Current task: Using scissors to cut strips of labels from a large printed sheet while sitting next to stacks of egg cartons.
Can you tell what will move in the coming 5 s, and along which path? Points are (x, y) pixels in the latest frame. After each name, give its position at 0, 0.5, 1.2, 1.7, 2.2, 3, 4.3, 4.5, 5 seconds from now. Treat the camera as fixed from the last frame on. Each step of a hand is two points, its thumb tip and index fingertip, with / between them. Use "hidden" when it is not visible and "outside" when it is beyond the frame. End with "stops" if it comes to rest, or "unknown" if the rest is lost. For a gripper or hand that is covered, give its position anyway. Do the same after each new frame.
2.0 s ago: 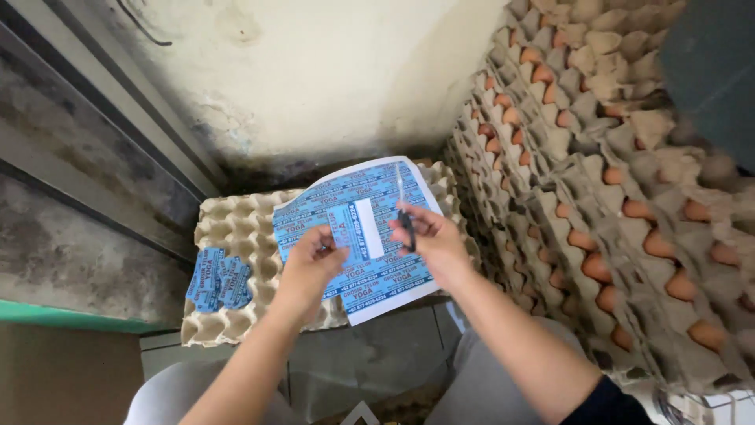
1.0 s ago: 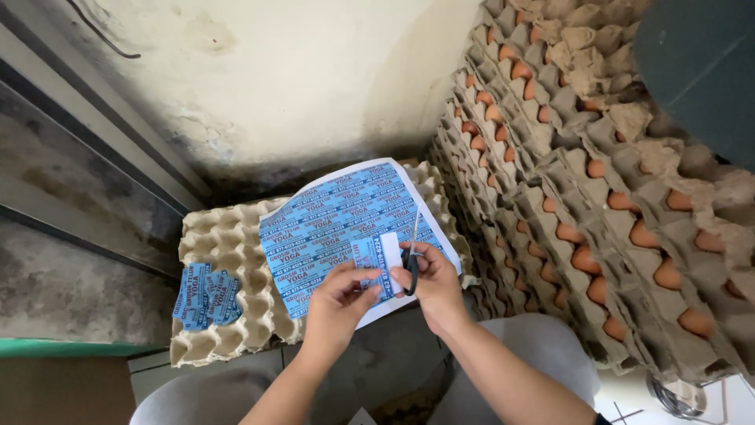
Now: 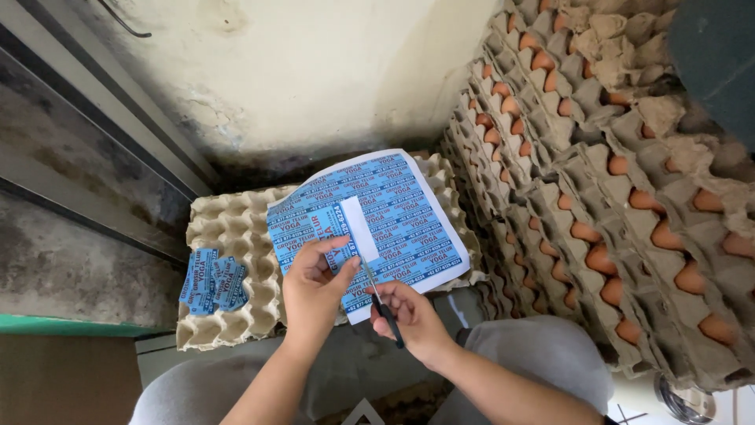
small blue label: (339, 233) (341, 234) (341, 235) (338, 237) (346, 243) (346, 243) (349, 250) (349, 251) (354, 255)

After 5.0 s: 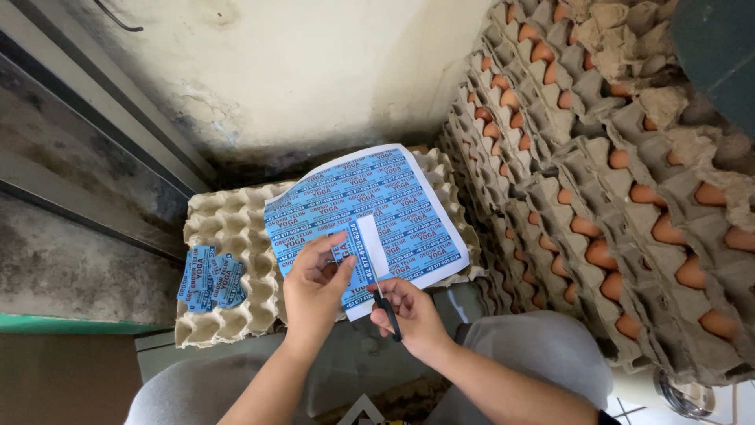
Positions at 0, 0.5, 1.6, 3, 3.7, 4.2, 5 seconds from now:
small blue label: (350, 251) (351, 251) (353, 256) (358, 266) stops
left hand: (349, 261)/(343, 237) (350, 260)/(342, 236) (353, 262)/(346, 242) (354, 264)/(349, 243) (355, 263)/(350, 242) (354, 265)/(351, 242) (358, 268)/(355, 246)
right hand: (375, 311)/(368, 292) (373, 309)/(369, 292) (373, 308)/(377, 292) (372, 308)/(396, 308) (371, 308)/(381, 305) (373, 308)/(372, 288) (375, 307)/(385, 302)

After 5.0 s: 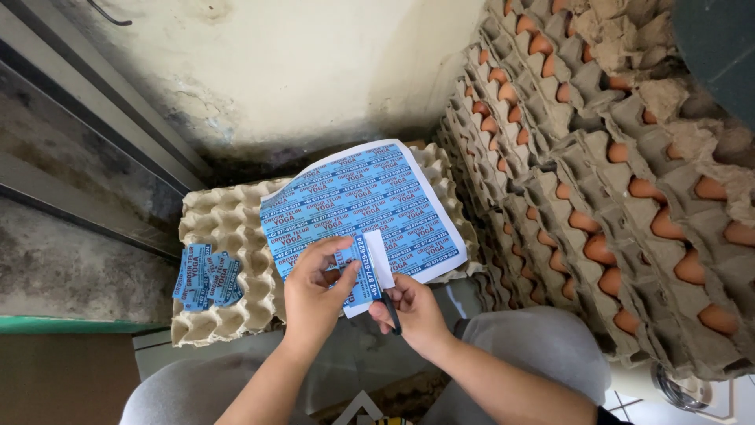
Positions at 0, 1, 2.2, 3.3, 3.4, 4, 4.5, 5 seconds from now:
black-handled scissors: (382, 293) (386, 293) (385, 337) (385, 269) (388, 269) (422, 260) (436, 249) (430, 257)
small blue label: (357, 268) (360, 269) (202, 272) (191, 274) stops
left hand: (354, 265)/(351, 243) (358, 267)/(355, 246) (203, 270)/(215, 257) (295, 262)/(267, 240) (298, 262)/(272, 240) (321, 269)/(293, 250) (350, 291)/(314, 298) (355, 299)/(347, 291)
right hand: (372, 304)/(382, 299) (373, 302)/(375, 293) (386, 362)/(402, 339) (389, 298)/(401, 268) (392, 296)/(403, 267) (422, 279)/(434, 260) (442, 271)/(445, 246) (430, 276)/(440, 272)

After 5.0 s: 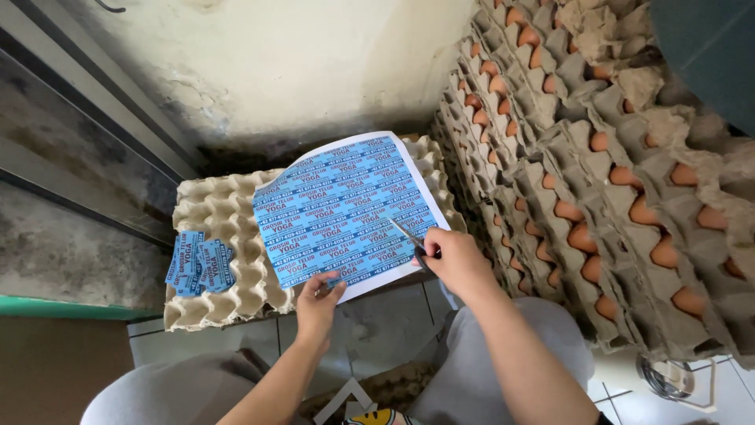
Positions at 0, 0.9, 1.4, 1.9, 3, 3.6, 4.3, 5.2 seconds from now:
black-handled scissors: (418, 244) (416, 224) (417, 223) (395, 309) (384, 302) stops
large blue printed label sheet: (348, 214) (337, 212) (336, 208) (338, 202) (338, 204) stops
left hand: (344, 285)/(336, 278) (344, 272)/(342, 258) (342, 264)/(333, 242) (343, 252)/(335, 230) (341, 252)/(333, 229) (342, 253)/(334, 229) (342, 254)/(334, 230) (347, 258)/(340, 234)
right hand: (417, 262)/(427, 258) (419, 254)/(433, 226) (419, 239)/(421, 218) (391, 323)/(395, 305) (382, 312)/(386, 293) stops

